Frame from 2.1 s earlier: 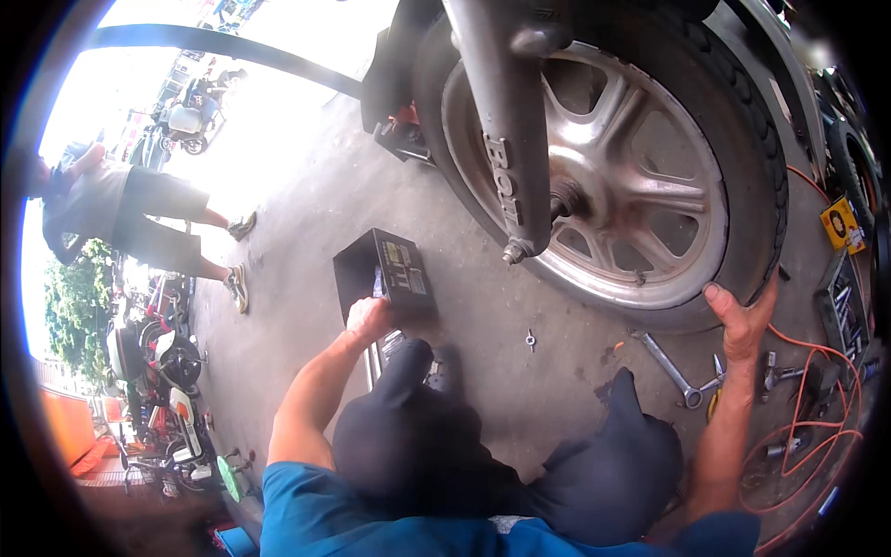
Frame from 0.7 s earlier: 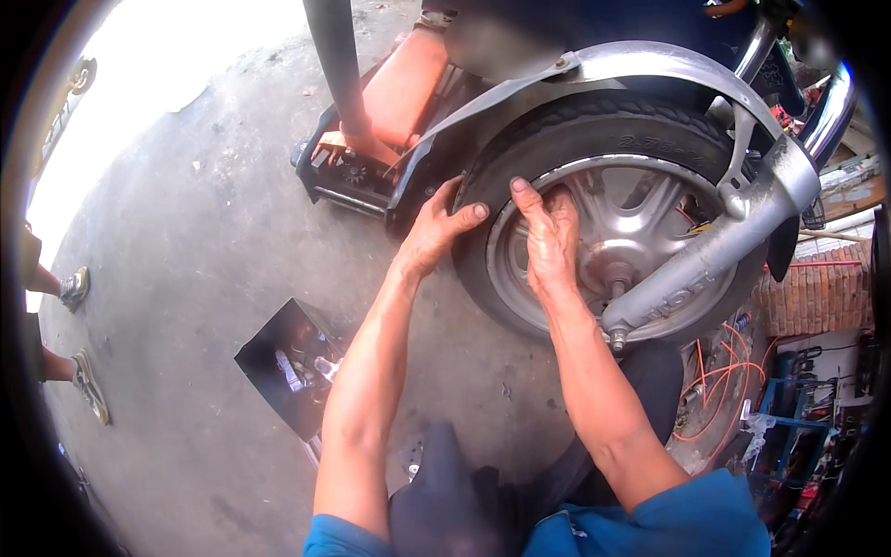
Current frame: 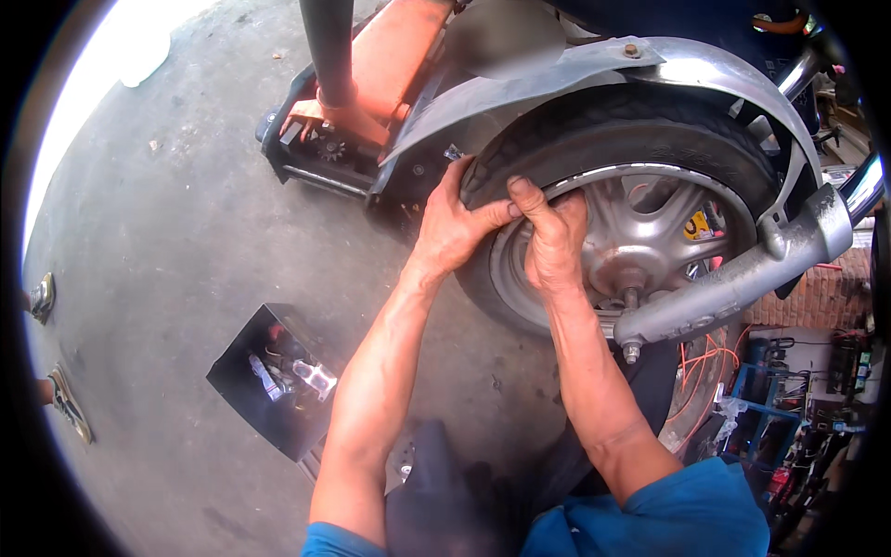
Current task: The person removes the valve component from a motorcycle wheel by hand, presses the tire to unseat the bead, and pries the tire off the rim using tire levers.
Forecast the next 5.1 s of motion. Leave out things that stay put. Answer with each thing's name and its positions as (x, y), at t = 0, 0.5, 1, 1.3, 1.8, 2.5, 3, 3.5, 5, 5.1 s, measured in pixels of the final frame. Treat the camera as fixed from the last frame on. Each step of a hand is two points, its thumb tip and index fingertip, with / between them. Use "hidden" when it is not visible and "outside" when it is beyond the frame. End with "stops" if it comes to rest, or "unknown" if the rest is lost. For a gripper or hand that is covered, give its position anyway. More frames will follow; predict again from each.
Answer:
left hand: (526, 213)/(482, 157) (524, 187)/(488, 162) (492, 221)/(474, 151) (578, 166)/(545, 97) (503, 202)/(468, 144) (490, 189)/(459, 145) (560, 155)/(522, 88) (548, 174)/(500, 82) (565, 160)/(514, 78) (555, 163)/(504, 78)
right hand: (521, 180)/(523, 167) (517, 168)/(539, 146) (478, 209)/(498, 174) (468, 221)/(498, 175) (456, 263)/(497, 231) (491, 309)/(534, 265) (468, 258)/(526, 211) (477, 301)/(519, 264) (459, 261)/(505, 238) (457, 265)/(502, 242)

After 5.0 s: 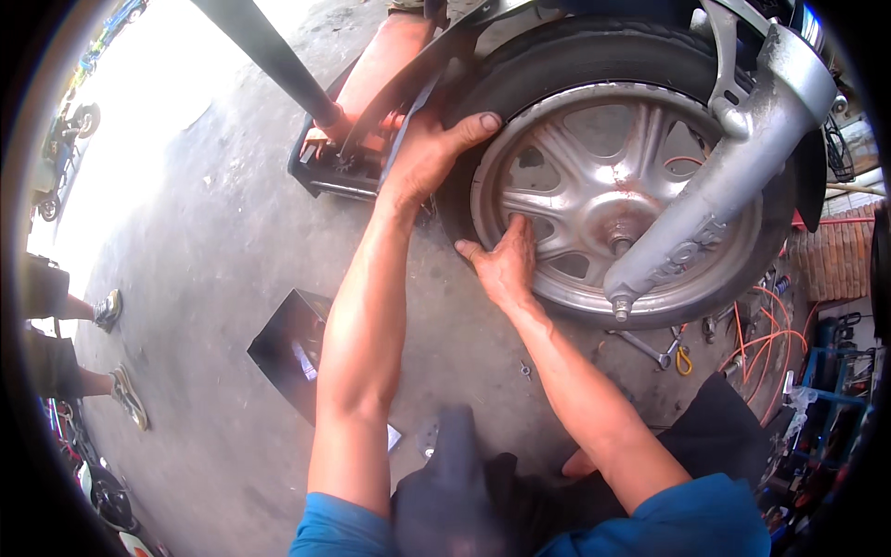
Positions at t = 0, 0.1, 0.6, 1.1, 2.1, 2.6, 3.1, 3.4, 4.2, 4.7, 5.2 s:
motorcycle front wheel with black tire: (615, 188) (617, 185) (621, 183) (616, 188) (622, 192) (658, 222) (566, 373) (506, 207) (517, 223) (509, 226) (511, 233)
left hand: (505, 121)/(464, 67) (500, 127)/(455, 69) (492, 130)/(464, 87) (470, 146)/(449, 108) (414, 164)/(415, 139) (449, 237)/(421, 204) (420, 366)/(418, 284) (345, 306)/(328, 231) (408, 288)/(337, 224) (406, 267)/(355, 210) (404, 258)/(363, 211)
right hand: (465, 243)/(511, 218) (467, 249)/(510, 223) (506, 281)/(536, 251) (565, 349)/(571, 306) (741, 253)/(732, 208) (755, 325)/(758, 255) (661, 446)/(645, 341) (506, 369)/(495, 288) (386, 246)/(419, 184) (376, 221)/(407, 147) (380, 208)/(414, 151)

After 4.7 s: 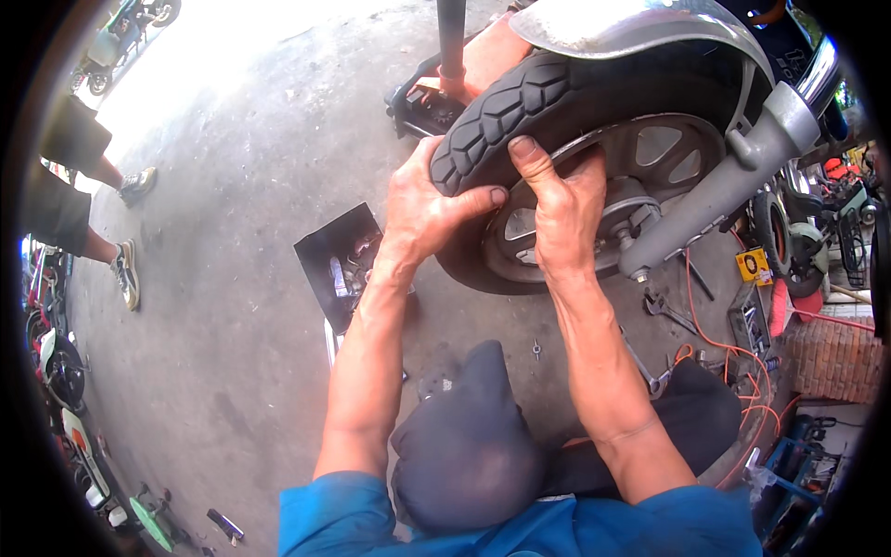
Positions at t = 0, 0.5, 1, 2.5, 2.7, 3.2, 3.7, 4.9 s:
motorcycle front wheel with black tire: (592, 184) (591, 189) (586, 190) (592, 182) (589, 179) (582, 179) (580, 179) (562, 169)
left hand: (504, 191)/(466, 141) (501, 186)/(470, 145) (502, 198)/(458, 161) (477, 267)/(427, 192) (465, 236)/(437, 188) (475, 269)/(438, 209) (473, 284)/(430, 222) (445, 272)/(423, 225)
right hand: (517, 138)/(542, 105) (518, 133)/(543, 110) (508, 146)/(538, 116) (553, 236)/(560, 215) (520, 244)/(529, 226) (533, 253)/(529, 247) (533, 256)/(527, 252) (491, 252)/(494, 246)

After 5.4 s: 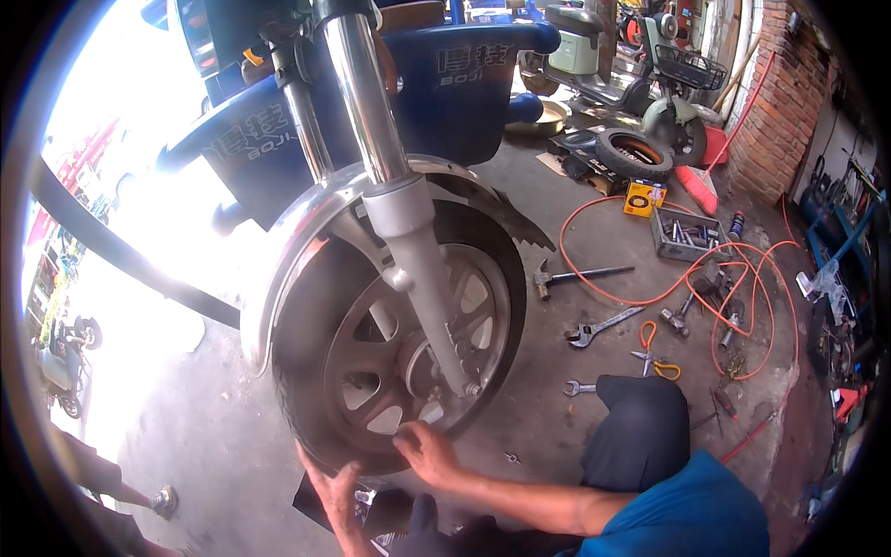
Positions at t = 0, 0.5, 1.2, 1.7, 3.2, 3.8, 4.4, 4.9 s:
motorcycle front wheel with black tire: (404, 338) (403, 338) (403, 341) (414, 345) (406, 331) (509, 307) (501, 278) (502, 299)
black open-top parts box: (341, 508) (341, 508) (341, 508) (341, 508) (341, 508) (341, 508) (345, 494) (302, 516)
left hand: (362, 463)/(315, 431) (342, 440)/(309, 416) (350, 452)/(306, 423) (372, 443)/(333, 424) (379, 488)/(353, 452) (449, 483)/(438, 458) (356, 530)/(344, 536) (281, 542)/(284, 542)
right hand: (396, 439)/(403, 429) (390, 441)/(396, 429) (397, 438)/(402, 426) (363, 440)/(372, 403) (333, 480)/(309, 464) (678, 288)/(658, 232) (637, 242)/(637, 222) (612, 267)/(595, 251)

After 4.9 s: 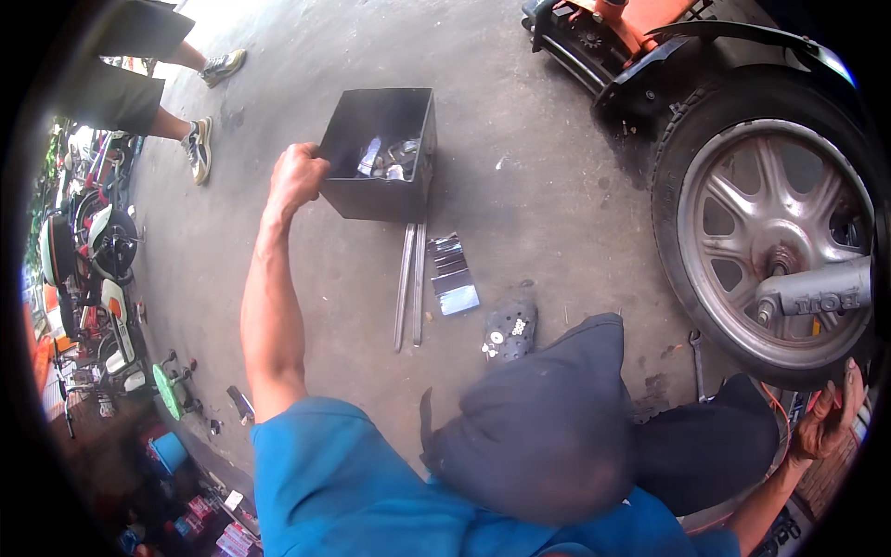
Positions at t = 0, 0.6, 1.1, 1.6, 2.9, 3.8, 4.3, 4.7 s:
motorcycle front wheel with black tire: (773, 237) (760, 239) (783, 226) (784, 226) (783, 225) (805, 237) (777, 231) (783, 233)
black open-top parts box: (379, 153) (330, 165) stops
steel tire lever: (404, 285) (403, 279) (401, 271) (543, 224) (616, 135) (613, 139) (601, 110) (609, 111)
left hand: (322, 167)/(324, 168) (403, 341)/(386, 321) (394, 332)/(389, 330) (492, 262)/(486, 260) (557, 115)/(537, 111) (561, 147)/(547, 155) (555, 110)/(535, 121) (561, 119)/(542, 132)
right hand: (841, 388)/(853, 370) (738, 354)/(746, 326) (577, 283)/(585, 259) (653, 214)/(681, 208) (678, 148)/(706, 157) (744, 341)/(763, 336) (834, 354)/(847, 326) (834, 344)/(846, 321)

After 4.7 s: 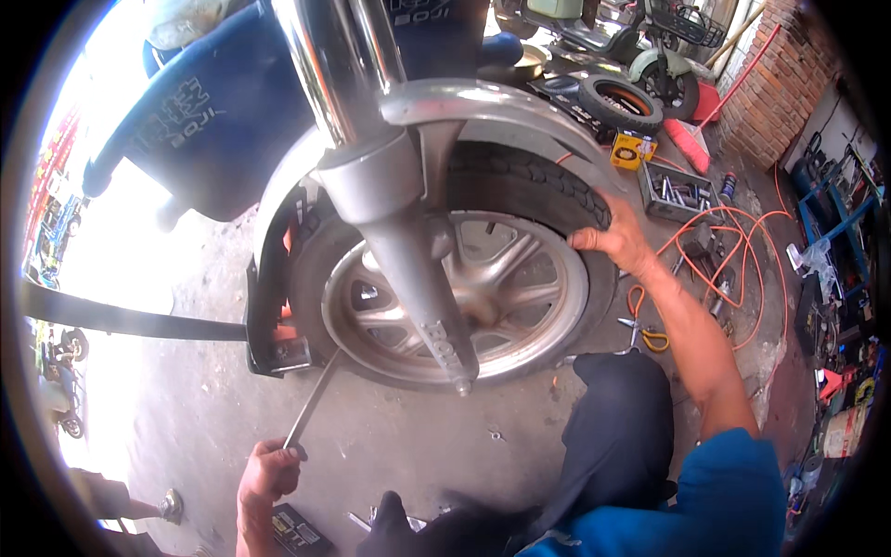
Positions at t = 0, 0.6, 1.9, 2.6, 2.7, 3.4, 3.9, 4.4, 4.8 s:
motorcycle front wheel with black tire: (452, 281) (479, 288) (461, 272) (453, 277) (448, 280) (452, 286) (478, 244) (501, 231) (493, 248)
steel tire lever: (312, 401) (335, 415) (392, 360) (389, 361) (388, 361) (403, 366) stops
steel tire lever: (359, 522) (359, 522) (359, 522) (359, 522) (359, 522) (359, 522) (359, 522) (374, 534) (356, 534)
left hand: (292, 451)/(299, 459) (353, 466)/(351, 476) (521, 328)/(524, 332) (524, 330)/(527, 337) (521, 330)/(521, 332) (429, 432)/(412, 431) (398, 530)/(391, 533) (437, 544)/(423, 550) (413, 555)/(416, 552)
right hand: (572, 239)/(568, 195) (561, 269)/(570, 215) (589, 225)/(590, 183) (578, 214)/(580, 165) (580, 223)/(584, 171) (539, 235)/(555, 177) (581, 186)/(593, 140) (600, 150)/(624, 115) (588, 185)/(619, 142)

